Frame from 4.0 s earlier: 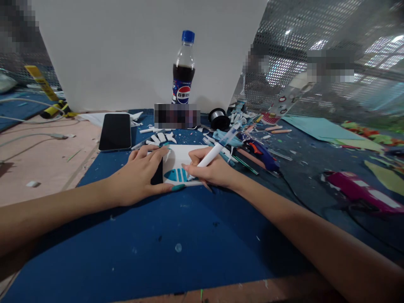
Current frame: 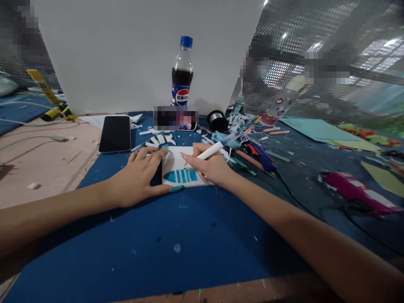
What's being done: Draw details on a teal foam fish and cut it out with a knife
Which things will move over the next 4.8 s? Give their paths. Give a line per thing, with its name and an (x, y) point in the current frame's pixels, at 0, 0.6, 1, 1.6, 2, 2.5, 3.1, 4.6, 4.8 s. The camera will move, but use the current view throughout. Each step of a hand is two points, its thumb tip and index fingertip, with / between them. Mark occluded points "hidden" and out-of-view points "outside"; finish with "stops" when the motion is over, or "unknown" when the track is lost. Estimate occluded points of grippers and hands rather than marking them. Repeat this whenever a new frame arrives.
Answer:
right hand: (181, 157)/(202, 161) (180, 158)/(200, 162) (179, 160)/(199, 163) (180, 160)/(202, 162) (181, 162)/(204, 163) (180, 164)/(202, 165) (180, 167)/(203, 168) (181, 170)/(204, 169) (180, 166)/(203, 166)

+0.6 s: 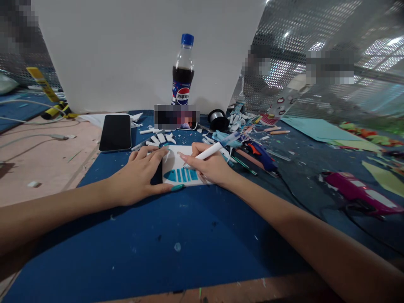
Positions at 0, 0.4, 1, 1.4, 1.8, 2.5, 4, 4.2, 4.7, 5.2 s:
right hand: (180, 157)/(201, 161) (179, 159)/(200, 162) (181, 159)/(203, 161) (181, 161)/(204, 163) (181, 163)/(203, 164) (181, 166)/(204, 167) (181, 169)/(205, 168) (180, 165)/(203, 165) (181, 159)/(204, 161) (180, 166)/(202, 166)

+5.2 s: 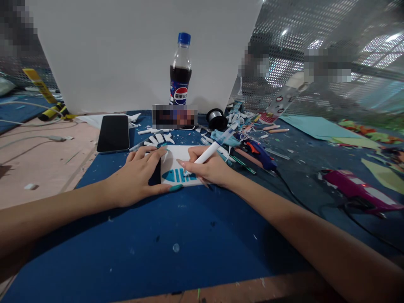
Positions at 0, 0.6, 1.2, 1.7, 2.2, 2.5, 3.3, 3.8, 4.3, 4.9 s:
white marker pen: (203, 157) (203, 156) (202, 157) (203, 159) (208, 157) (206, 159) (206, 160) (208, 157) (217, 144) (215, 149)
right hand: (178, 166)/(200, 166) (179, 163)/(202, 163) (179, 165)/(201, 164) (179, 170)/(203, 168) (182, 167)/(207, 166) (181, 168)/(207, 167) (181, 168)/(207, 168) (181, 162)/(206, 164) (196, 138)/(211, 150) (190, 147)/(202, 148)

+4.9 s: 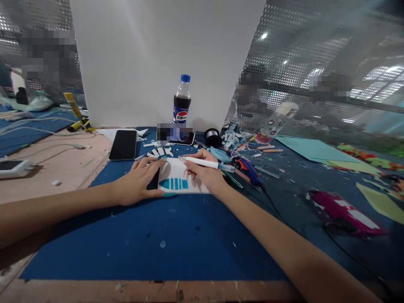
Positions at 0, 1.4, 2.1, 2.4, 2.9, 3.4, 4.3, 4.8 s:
white marker pen: (203, 162) (194, 162) (194, 163) (194, 162) (197, 160) (202, 157) (210, 167) (184, 182)
left hand: (166, 190)/(166, 165) (167, 191)/(166, 164) (166, 191)/(166, 165) (166, 191)/(167, 164) (167, 192)/(167, 163) (157, 162)/(152, 149) (150, 155)/(148, 144) (156, 187)/(158, 186)
right hand: (183, 160)/(194, 161) (176, 167)/(191, 173) (176, 166)/(192, 172) (178, 166)/(193, 172) (179, 162)/(193, 169) (187, 153)/(198, 165) (197, 154)/(193, 148) (166, 187)/(168, 158)

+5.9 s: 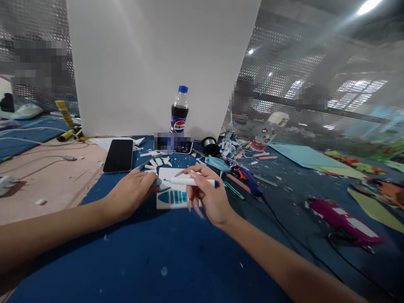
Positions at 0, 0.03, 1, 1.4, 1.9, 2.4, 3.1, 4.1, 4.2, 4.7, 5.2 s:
white marker pen: (191, 182) (191, 182) (179, 214) (177, 218) (204, 167) (198, 169) (187, 176) (202, 164) (202, 165) (199, 169) (199, 169)
left hand: (156, 180)/(153, 188) (157, 180)/(153, 188) (156, 214)/(157, 214) (156, 214)/(156, 213) (141, 172)/(147, 157) (141, 174)/(143, 161) (144, 167)/(140, 156) (136, 166)/(141, 154) (138, 166)/(139, 156) (135, 161)/(137, 161) (143, 159)/(146, 157)
right hand: (194, 171)/(187, 176) (192, 172)/(186, 177) (186, 202)/(207, 219) (183, 205)/(205, 221) (198, 166)/(213, 180) (196, 166)/(198, 177) (188, 171)/(190, 183) (203, 163)/(202, 169) (204, 164)/(203, 170) (206, 167)/(204, 168) (202, 170)/(200, 169)

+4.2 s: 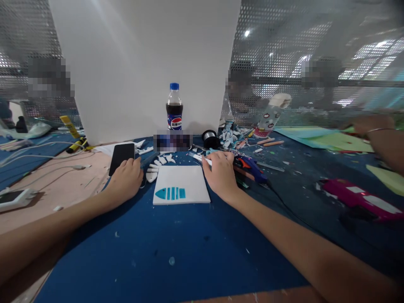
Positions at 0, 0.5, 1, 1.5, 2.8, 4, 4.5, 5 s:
left hand: (141, 168)/(141, 158) (137, 164)/(140, 164) (145, 161)/(148, 158) (145, 156)/(151, 155) (145, 173)/(145, 181) (165, 209)/(168, 177) unknown

